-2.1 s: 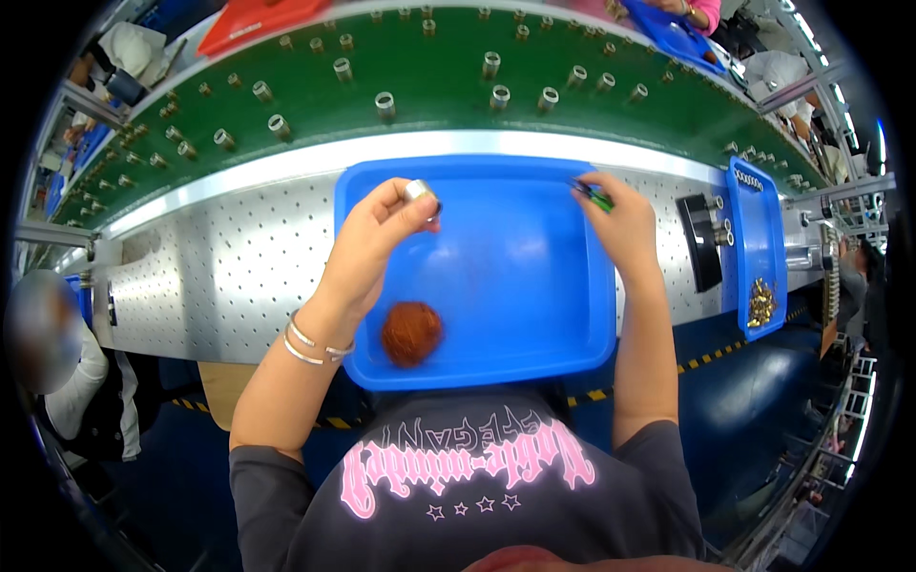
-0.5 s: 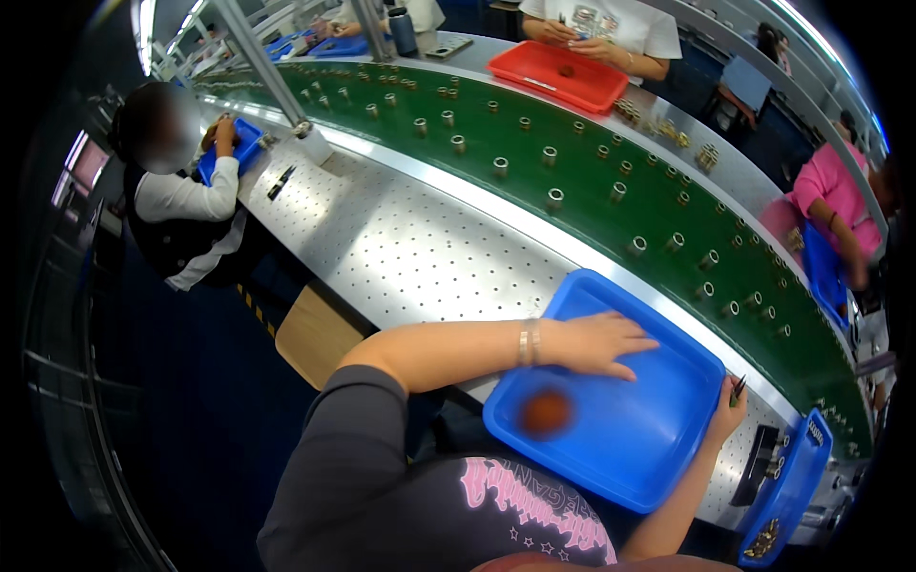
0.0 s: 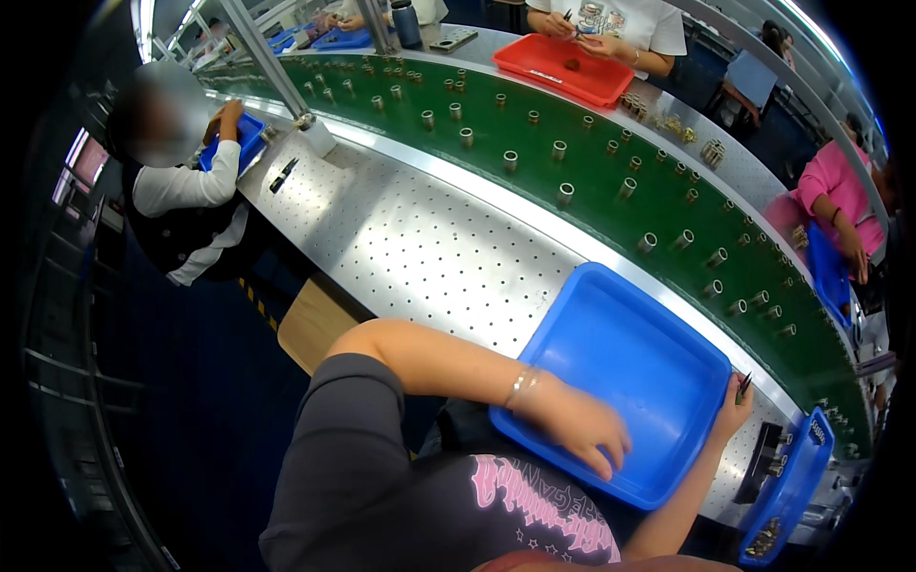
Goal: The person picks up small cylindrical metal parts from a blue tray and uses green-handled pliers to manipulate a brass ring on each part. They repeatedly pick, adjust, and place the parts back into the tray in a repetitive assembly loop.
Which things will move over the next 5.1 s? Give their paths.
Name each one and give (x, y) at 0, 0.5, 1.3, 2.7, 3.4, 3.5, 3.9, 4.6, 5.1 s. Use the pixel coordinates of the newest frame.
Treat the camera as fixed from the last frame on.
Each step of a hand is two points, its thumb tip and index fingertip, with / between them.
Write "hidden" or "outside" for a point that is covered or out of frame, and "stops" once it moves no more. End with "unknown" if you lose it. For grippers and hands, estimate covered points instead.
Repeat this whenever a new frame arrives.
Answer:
left hand: (601, 475)/(616, 460) (630, 471)/(666, 442) (574, 390)/(590, 381) (625, 346)/(636, 333) (618, 315)/(611, 311) (618, 315)/(608, 311) (618, 323)/(595, 322) (608, 316)/(605, 315) (605, 316)/(605, 317)
right hand: (737, 376)/(732, 378) (737, 374)/(733, 375) (737, 373)/(731, 374) (731, 371)/(722, 385) (745, 382)/(728, 400) (747, 382)/(728, 398) (733, 376)/(717, 387) stops

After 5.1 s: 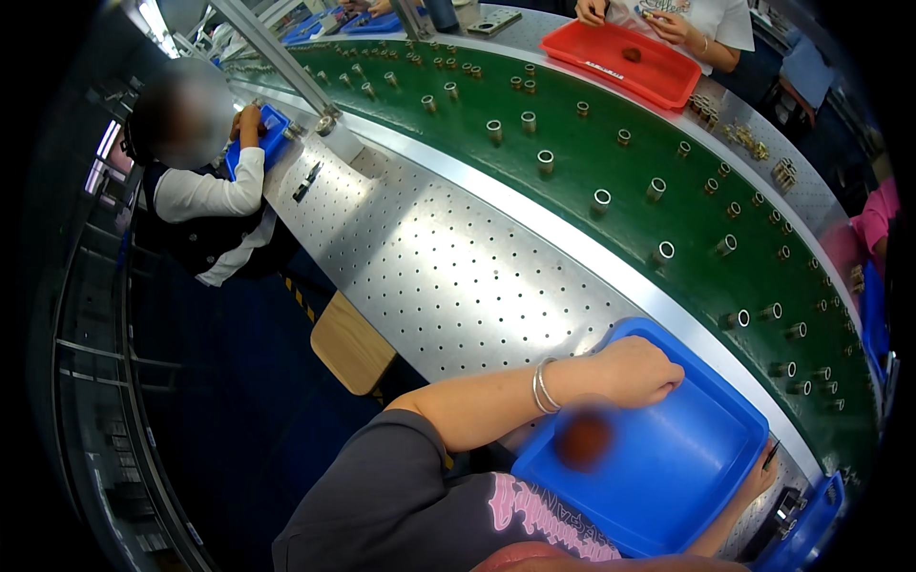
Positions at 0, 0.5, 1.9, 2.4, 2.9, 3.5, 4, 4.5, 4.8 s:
green-handled snips: (770, 456) (771, 454) (757, 483) (748, 472) (752, 471) (810, 416) (770, 448) (711, 476) (740, 477)
large blue plastic tray: (646, 440) (646, 440) (647, 458) (636, 438) (633, 416) (642, 431) (652, 433) stops
metal cylinder with brass ring: (803, 386) (803, 386) (803, 386) (803, 386) (803, 386) (810, 400) (739, 425) (689, 438) (690, 437)
left hand: (665, 387)/(665, 385) (664, 388)/(667, 386) (680, 375)/(700, 360) (659, 319)/(667, 305) (637, 297)/(649, 281) (663, 345)/(683, 316) (705, 451)/(728, 428) (689, 464)/(712, 429) (697, 461)/(712, 428)
right hand: (773, 442)/(760, 443) (772, 440)/(761, 439) (762, 465)/(758, 460) (753, 460)/(752, 454) (761, 459)/(754, 453) (808, 410)/(813, 410) (760, 440)/(753, 434) (700, 468)/(716, 456) (712, 468)/(717, 461)

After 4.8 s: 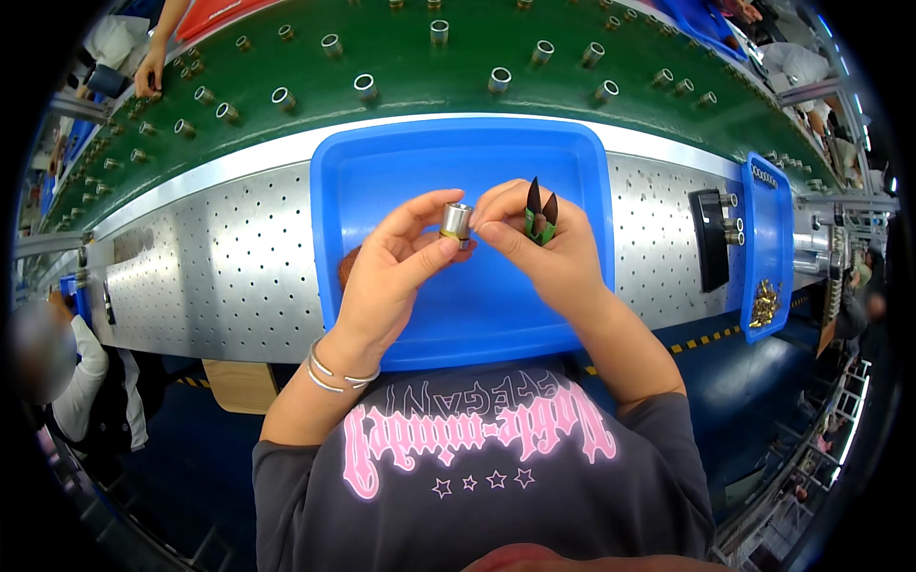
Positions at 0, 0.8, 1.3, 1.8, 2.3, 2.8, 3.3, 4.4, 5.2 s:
green-handled snips: (540, 219) (543, 241) (493, 229) (535, 236) (568, 211) (551, 215) (553, 192) (635, 194) (494, 232)
metal cylinder with brass ring: (457, 222) (437, 208) (456, 234) (472, 261) (449, 231) (448, 229) (459, 233) (449, 220) (438, 211)
left hand: (456, 242)/(458, 196) (435, 224)/(433, 179) (452, 254)/(442, 176) (462, 276)/(453, 191) (436, 249)/(443, 202) (440, 248)/(441, 203) (457, 256)/(456, 209) (445, 246)/(444, 196) (434, 231)/(427, 186)
right hand: (482, 236)/(482, 224) (492, 243)/(496, 244) (470, 239)/(470, 209) (493, 252)/(484, 232) (503, 224)/(510, 226) (488, 228)/(492, 232) (490, 207)/(491, 210) (577, 197)/(568, 201) (476, 239)/(479, 217)

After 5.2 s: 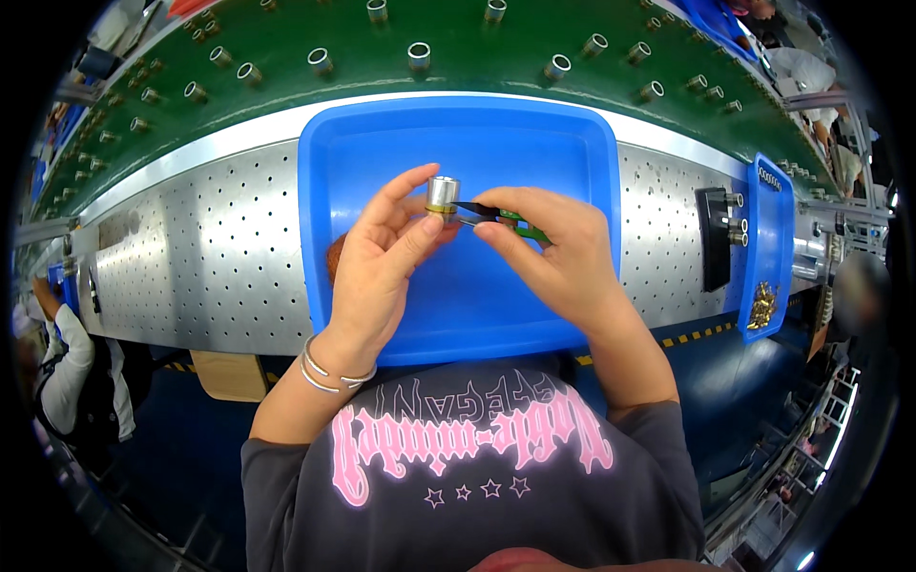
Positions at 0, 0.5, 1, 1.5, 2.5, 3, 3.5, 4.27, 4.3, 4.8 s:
green-handled snips: (504, 220) (500, 225) (508, 230) (537, 218) (569, 236) (780, 477) (776, 490) (622, 194) (612, 191) (598, 187)
metal cylinder with brass ring: (442, 194) (445, 202) (448, 205) (457, 207) (468, 224) (451, 204) (459, 210) (453, 220) (452, 218) (460, 210)
left hand: (438, 216)/(431, 167) (446, 230)/(436, 176) (444, 225)/(443, 177) (444, 214)/(448, 174) (467, 239)/(479, 192) (456, 218)/(457, 177) (457, 220)/(463, 184) (454, 225)/(453, 188) (454, 226)/(452, 188) (467, 220)/(460, 182)
right hand: (484, 227)/(488, 203) (486, 227)/(487, 213) (484, 241)/(486, 216) (504, 220)/(508, 207) (542, 231)/(545, 205) (738, 507)/(726, 533) (763, 524)/(740, 550) (607, 190)/(611, 183) (601, 189)/(604, 182) (596, 190)/(589, 174)

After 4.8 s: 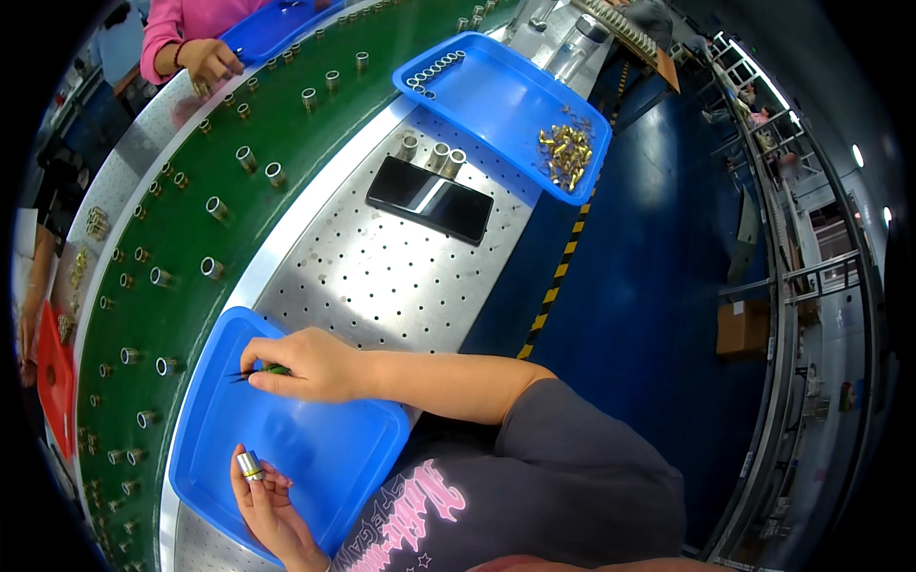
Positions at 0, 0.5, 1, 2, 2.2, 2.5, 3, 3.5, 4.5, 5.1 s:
green-handled snips: (265, 372) (264, 389) (263, 390) (263, 404) (261, 404) (263, 400) (263, 399) (266, 391) (286, 461) (292, 462)
metal cylinder with brass ring: (249, 466) (255, 465) (260, 473) (261, 465) (262, 467) (263, 470) (261, 475) (251, 481) (217, 517) (221, 521)
left hand: (252, 474)/(236, 446) (256, 473)/(242, 444) (258, 483)/(247, 452) (266, 472)/(254, 449) (268, 474)/(256, 451) (268, 476)/(255, 453) (262, 482)/(252, 455) (259, 488)/(247, 459) (272, 490)/(237, 456) (277, 494)/(241, 458)
right hand: (260, 385)/(255, 369) (264, 406)/(258, 385) (264, 406)/(261, 386) (272, 419)/(264, 395) (271, 418)/(263, 394) (270, 414)/(263, 392) (267, 414)/(262, 393) (267, 408)/(260, 387) (289, 472)/(272, 461) (293, 472)/(279, 464)

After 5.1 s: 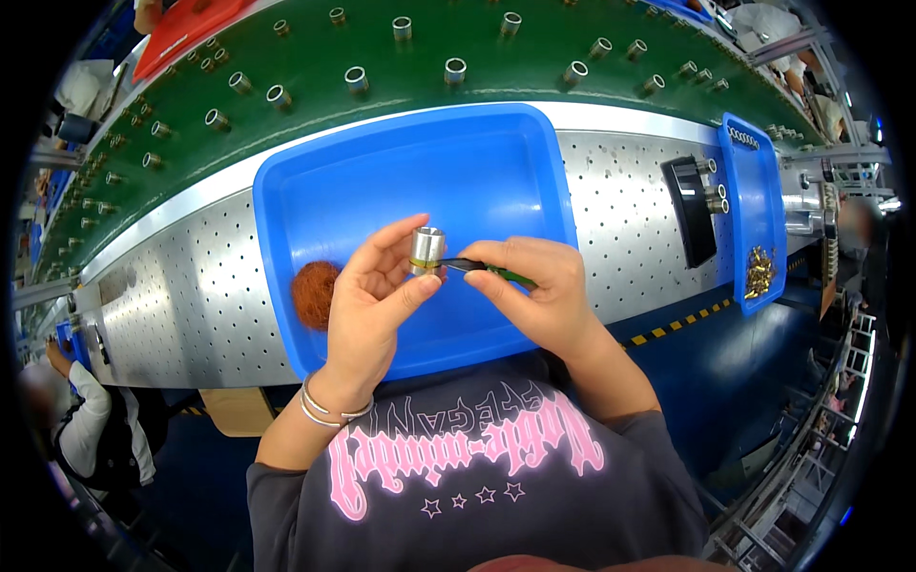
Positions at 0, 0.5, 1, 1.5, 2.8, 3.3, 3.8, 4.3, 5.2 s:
green-handled snips: (487, 269) (498, 256) (499, 252) (532, 173) (577, 90) (454, 243) (432, 266) (520, 233) (522, 220)
metal cylinder with brass ring: (426, 249) (442, 269) (446, 269) (487, 171) (532, 35) stops
metal cylinder with brass ring: (654, 84) (654, 84) (654, 84) (654, 84) (576, 76) (443, 259) (426, 243) (440, 231) (449, 258)
left hand: (440, 281)/(420, 216) (451, 297)/(441, 236) (454, 295)/(451, 236) (439, 291)/(431, 229) (396, 263)/(400, 230) (413, 267)/(399, 213) (403, 268)/(388, 216) (427, 250)/(423, 202) (446, 282)/(439, 215)
right hand: (471, 277)/(470, 258) (467, 273)/(468, 242) (470, 268)/(459, 253) (508, 172)/(502, 165) (563, 84)/(555, 83) (447, 268)/(441, 251) (433, 285)/(435, 274) (477, 248)/(472, 244) (482, 240)/(486, 232)

